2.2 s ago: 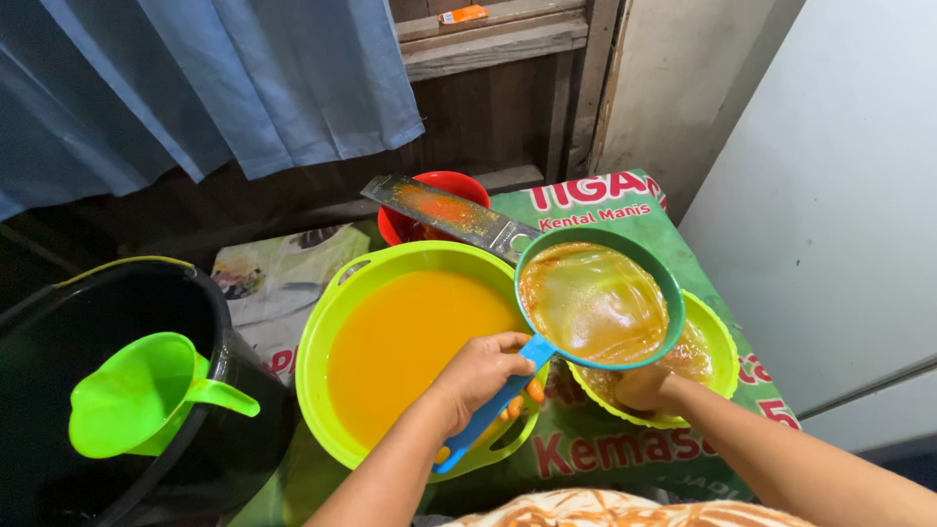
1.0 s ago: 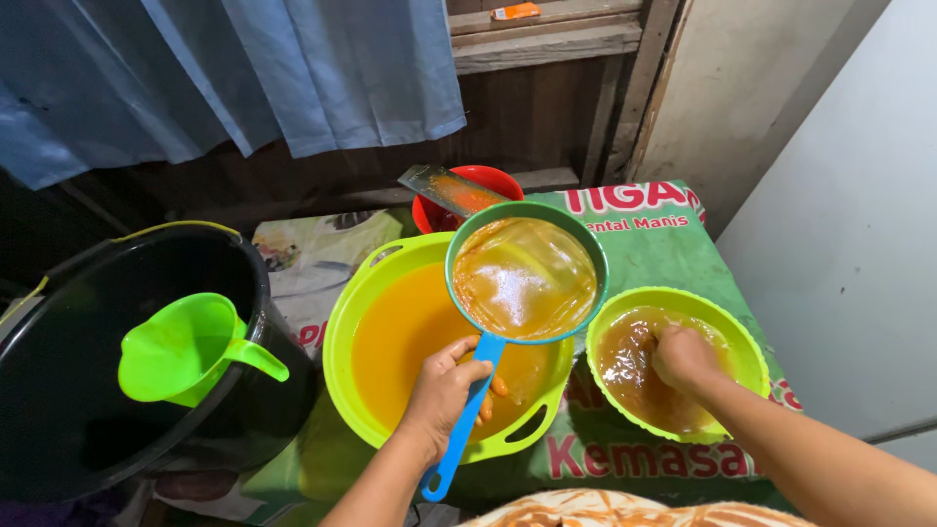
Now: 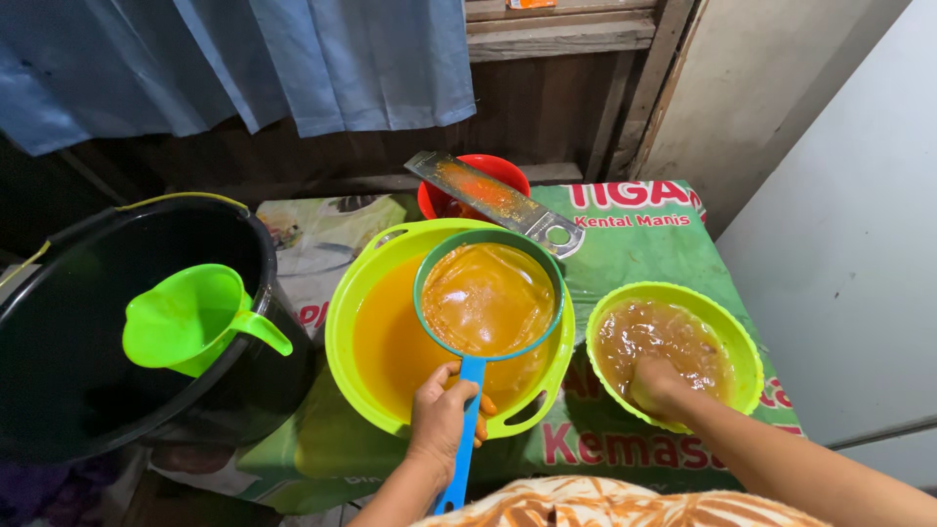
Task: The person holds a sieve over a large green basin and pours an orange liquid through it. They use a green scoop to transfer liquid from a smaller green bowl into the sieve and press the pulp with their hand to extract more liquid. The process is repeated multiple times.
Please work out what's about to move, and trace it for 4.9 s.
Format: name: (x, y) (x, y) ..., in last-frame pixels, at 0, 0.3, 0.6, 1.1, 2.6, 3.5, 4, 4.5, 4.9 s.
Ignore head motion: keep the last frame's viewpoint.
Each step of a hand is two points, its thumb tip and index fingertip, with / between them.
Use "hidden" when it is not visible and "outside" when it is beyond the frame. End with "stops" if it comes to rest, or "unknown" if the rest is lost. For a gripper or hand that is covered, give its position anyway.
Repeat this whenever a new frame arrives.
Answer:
right hand: (641, 386)/(641, 384) (646, 355)/(650, 365) (640, 349)/(634, 332) (632, 382)/(635, 347) (654, 344)/(656, 345) (618, 387)/(615, 367) (644, 363)/(634, 357) (639, 358)/(649, 363) (653, 361)/(643, 354)

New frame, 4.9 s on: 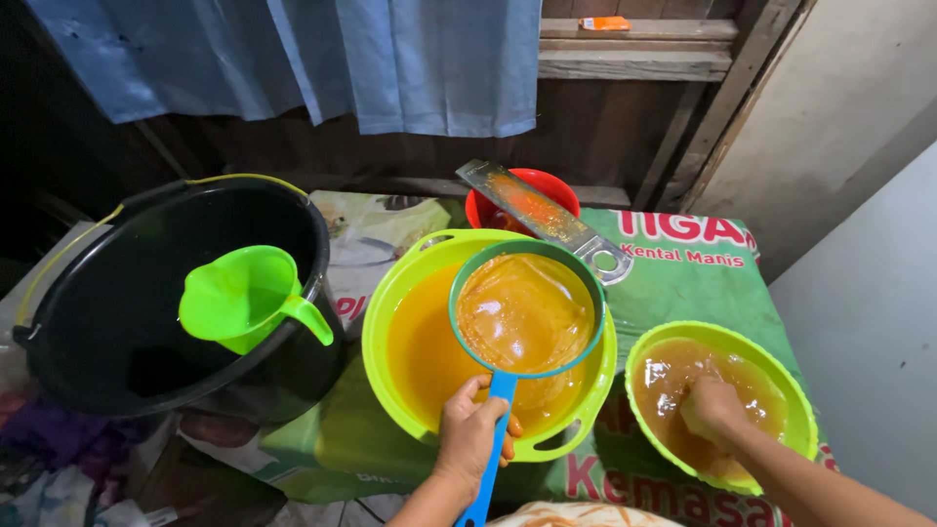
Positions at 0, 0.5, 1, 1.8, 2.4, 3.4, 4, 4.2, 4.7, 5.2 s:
right hand: (696, 405)/(685, 396) (703, 393)/(698, 383) (702, 390)/(701, 385) (705, 387)/(710, 389) (690, 406)/(718, 416) (699, 387)/(687, 366) (669, 434)/(674, 420) (671, 443)/(665, 436) (692, 392)/(691, 403) (709, 408)/(708, 419)

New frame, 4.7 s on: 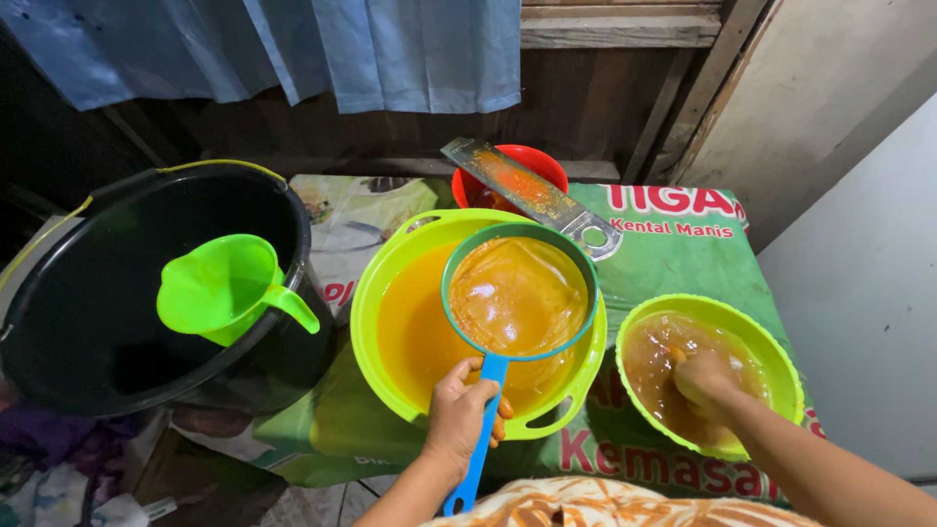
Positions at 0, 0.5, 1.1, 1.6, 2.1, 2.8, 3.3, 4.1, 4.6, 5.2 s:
right hand: (678, 363)/(677, 373) (695, 378)/(693, 389) (693, 375)/(692, 381) (676, 366)/(679, 368) (659, 352)/(690, 375) (686, 383)/(695, 382) (659, 383)/(667, 350) (672, 363)/(673, 374) (685, 338)/(664, 349) (666, 390)/(670, 357)

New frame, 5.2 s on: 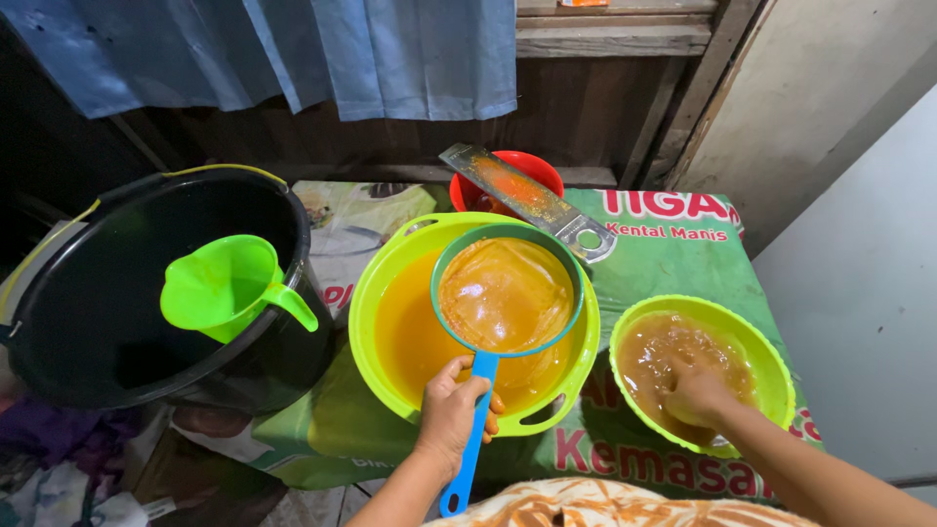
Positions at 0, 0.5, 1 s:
green sieve with blue handle: (505, 297) (502, 299) (463, 293)
left hand: (484, 382)/(486, 364) (482, 383)/(483, 366) (454, 380)/(453, 359)
right hand: (661, 392)/(665, 359) (673, 338)/(662, 332) (578, 322)/(569, 323)

